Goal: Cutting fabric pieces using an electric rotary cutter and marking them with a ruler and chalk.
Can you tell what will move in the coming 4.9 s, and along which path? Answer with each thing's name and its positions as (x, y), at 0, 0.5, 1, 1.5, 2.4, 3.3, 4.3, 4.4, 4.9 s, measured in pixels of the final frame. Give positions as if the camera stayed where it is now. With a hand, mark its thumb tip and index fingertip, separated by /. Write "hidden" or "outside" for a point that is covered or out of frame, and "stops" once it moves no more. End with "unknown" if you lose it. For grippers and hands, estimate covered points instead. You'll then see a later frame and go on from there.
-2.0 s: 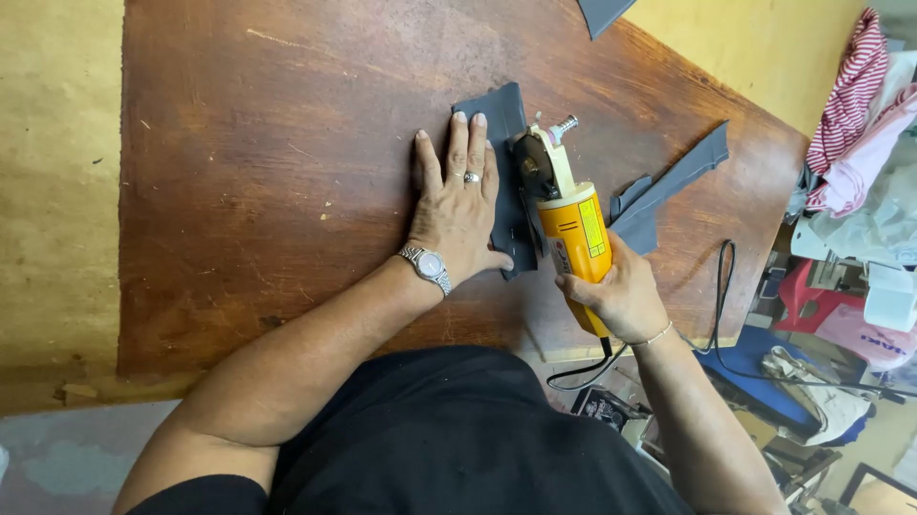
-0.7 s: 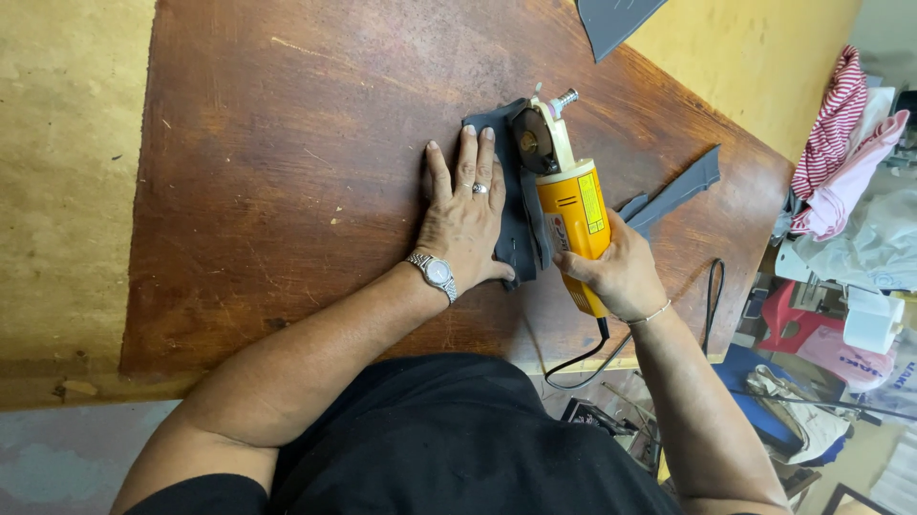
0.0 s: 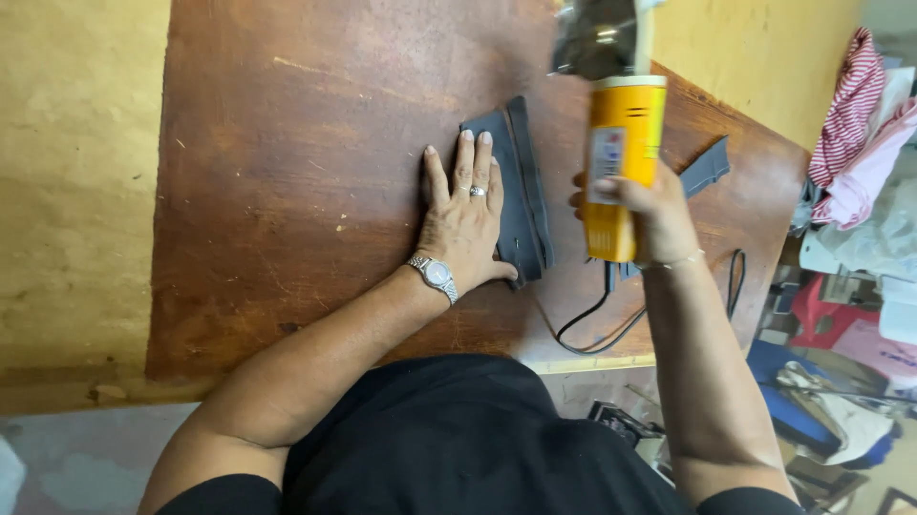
yellow electric rotary cutter: (622, 143) (710, 321) (668, 367) (652, 352) (649, 388) (698, 293) (713, 184) stops
narrow pinned gray fabric piece: (509, 197) (499, 195) (457, 170) (428, 222) (434, 241) stops
thin gray fabric offcut: (533, 183) (533, 183) (533, 183) (533, 183) (537, 175) (605, 233) (659, 331) (693, 323) hidden
bunch of gray fabric scraps: (699, 172) (699, 172) (699, 172) (699, 172) (699, 172) (605, 169) (637, 346) (638, 325) (601, 435)
left hand: (514, 280)/(495, 162) (486, 148)/(459, 110) (379, 153)/(373, 159) (484, 310)/(473, 220) (545, 205)/(558, 202) (598, 250)/(602, 231) (642, 360)/(724, 361) (752, 431)/(792, 430) (598, 390)/(620, 369)
right hand: (587, 185)/(596, 158) (705, 360)/(678, 315) (663, 403)/(642, 363) (648, 391)/(627, 348) (649, 418)/(628, 390) (683, 323)/(694, 308) (697, 301)/(694, 244) (676, 356)/(621, 294) (608, 427)/(602, 428)

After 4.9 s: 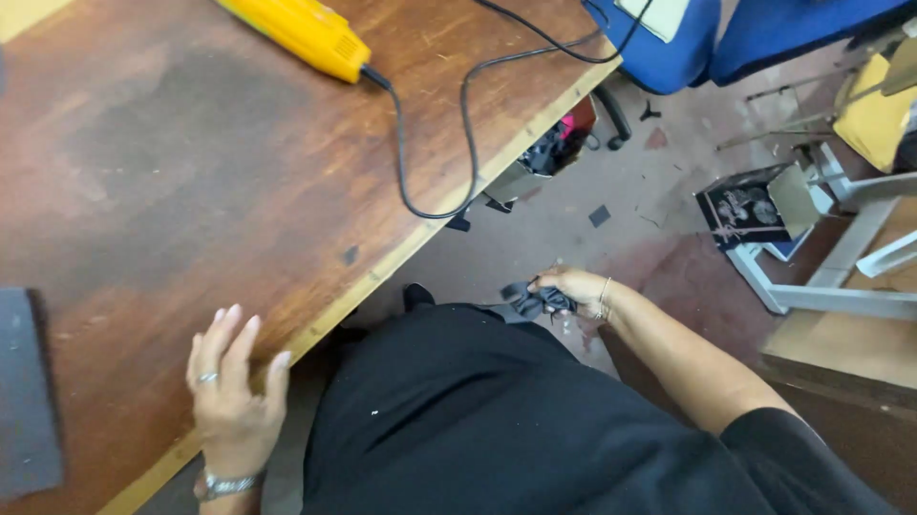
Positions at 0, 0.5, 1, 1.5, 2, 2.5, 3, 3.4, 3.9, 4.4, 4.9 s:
narrow pinned gray fabric piece: (26, 389) (26, 389) (16, 387) (25, 363) outside outside outside outside outside outside outside
left hand: (279, 352)/(254, 323) (291, 401)/(271, 389) (11, 469)/outside (7, 359)/outside outside outside outside outside outside outside outside
right hand: (529, 288)/(527, 294) (562, 146)/(563, 144) (353, 318)/(356, 324) outside outside outside outside outside outside outside outside

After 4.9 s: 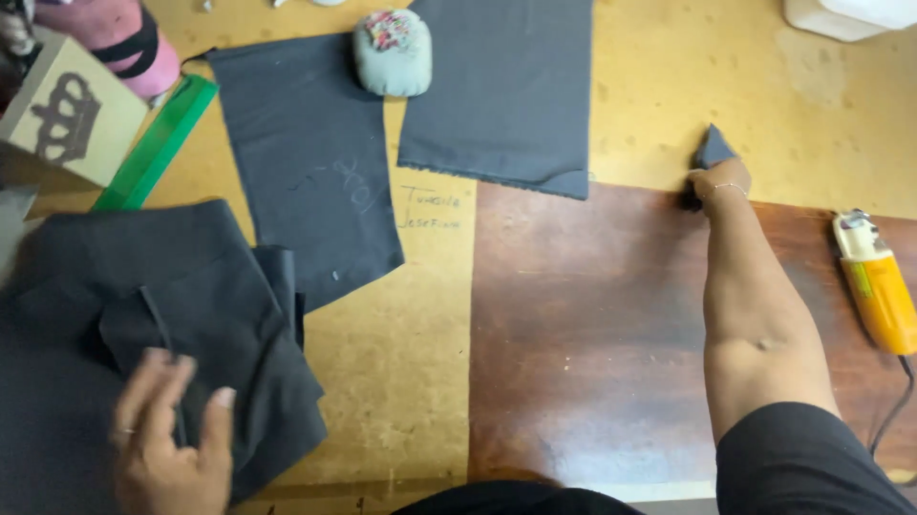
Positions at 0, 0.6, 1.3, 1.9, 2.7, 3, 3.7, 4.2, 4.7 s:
small gray fabric rectangle marked 3: (712, 157) (263, 341) (144, 368) (144, 368) (144, 368) (144, 368) hidden hidden hidden
folded gray fabric marked José: (315, 164) (315, 164) (324, 167) (376, 290) (412, 394) (470, 379) (552, 343) (558, 344) (585, 359)
left hand: (220, 386)/(186, 364) (284, 423)/(260, 366) (391, 288)/(386, 266) (460, 385)/(454, 396) outside outside (475, 322)/(480, 301) (471, 313)/(462, 309) (700, 428)/(707, 405)
right hand: (695, 179)/(705, 181) (409, 321)/(400, 294) (404, 288)/(390, 274) (461, 300)/(448, 278) (442, 294)/(463, 248) (548, 295)/(561, 290) (683, 349)/(696, 328) (687, 342)/(701, 322) (618, 417)/(622, 380)

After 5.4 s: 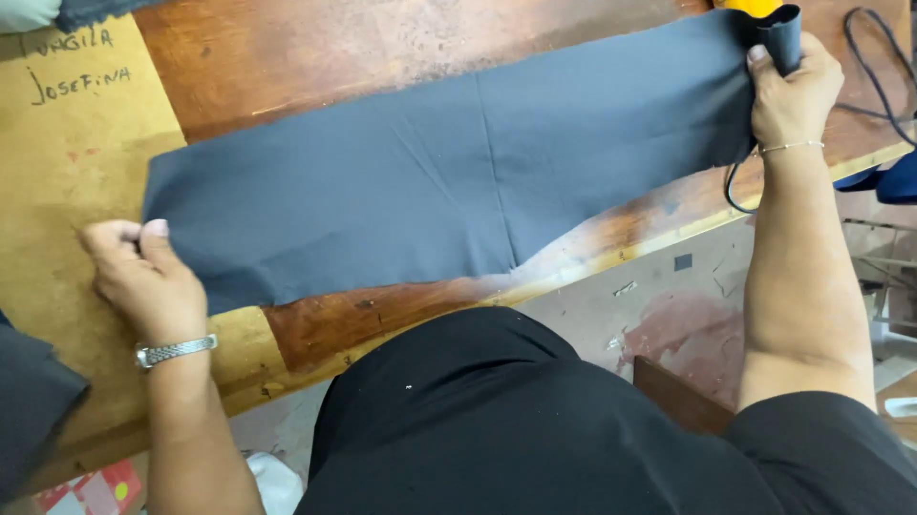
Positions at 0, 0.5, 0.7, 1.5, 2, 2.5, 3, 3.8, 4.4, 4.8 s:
folded gray fabric marked José: (466, 175) (479, 179) (471, 179) (445, 186) (354, 220) (350, 214) (347, 214) (354, 211) (355, 210) (334, 211)
left hand: (146, 226)/(138, 241) (206, 238)/(186, 248) (190, 239)/(209, 218) (246, 221)/(268, 206) (338, 214)/(332, 181) (232, 207)/(172, 179) (169, 200)/(142, 206) (199, 207)/(163, 250) (200, 199)/(168, 245) (258, 210)/(248, 210)
right hand: (757, 49)/(770, 66) (742, 40)/(760, 58) (732, 41)/(748, 58) (652, 70)/(668, 90) (395, 174)/(382, 106) (431, 155)/(436, 109) (432, 105)/(462, 102) (431, 105)/(451, 92) (429, 99)/(446, 90) (401, 218)/(391, 189)

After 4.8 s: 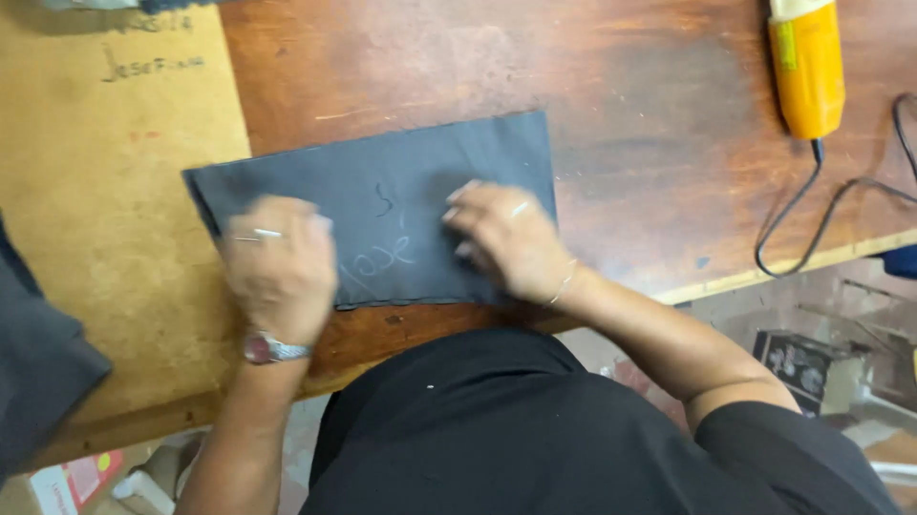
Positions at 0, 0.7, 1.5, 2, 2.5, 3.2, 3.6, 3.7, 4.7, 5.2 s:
left hand: (316, 217)/(306, 216) (360, 244)/(300, 180) (371, 230)/(301, 166) (313, 235)/(229, 183) (252, 242)/(187, 203) (473, 421)/(485, 378) (352, 324)/(341, 289) outside outside unknown
right hand: (456, 245)/(450, 214) (481, 211)/(523, 130) (440, 225)/(460, 140) (494, 197)/(525, 122) (545, 191)/(570, 118) unknown

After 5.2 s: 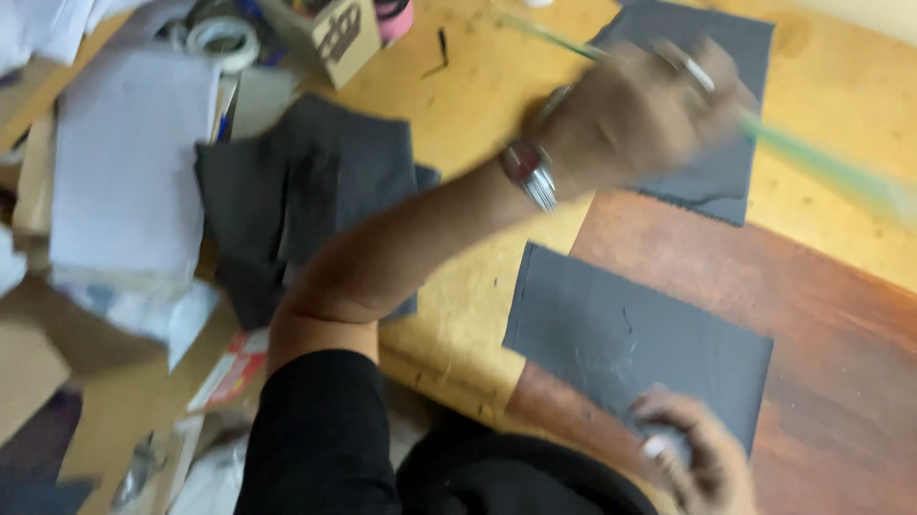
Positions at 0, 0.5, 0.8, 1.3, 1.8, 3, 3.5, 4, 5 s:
green plastic ruler: (724, 117) (811, 369) (838, 445) (781, 461) stops
stack of dark gray fabric panels: (315, 207) (315, 207) (315, 207) (315, 207) (313, 224) (316, 225) (342, 211) (245, 195) (388, 243)
dark gray fabric panel with curved edge: hidden hidden hidden hidden (417, 254) (618, 305) (579, 306) (536, 306) (361, 345)
left hand: (742, 108)/(719, 59) outside (504, 287)/(435, 225) (336, 249)/(300, 224) (236, 217)/(239, 197) (368, 265)/(357, 231) (382, 244)/(384, 241) (232, 187)/(236, 167) (379, 236)/(381, 217)
right hand: (654, 445)/(640, 414) outside/(884, 485) (852, 482)/(868, 467) (626, 378)/(635, 359) (402, 264)/(429, 254) (660, 265)/(669, 240) unknown

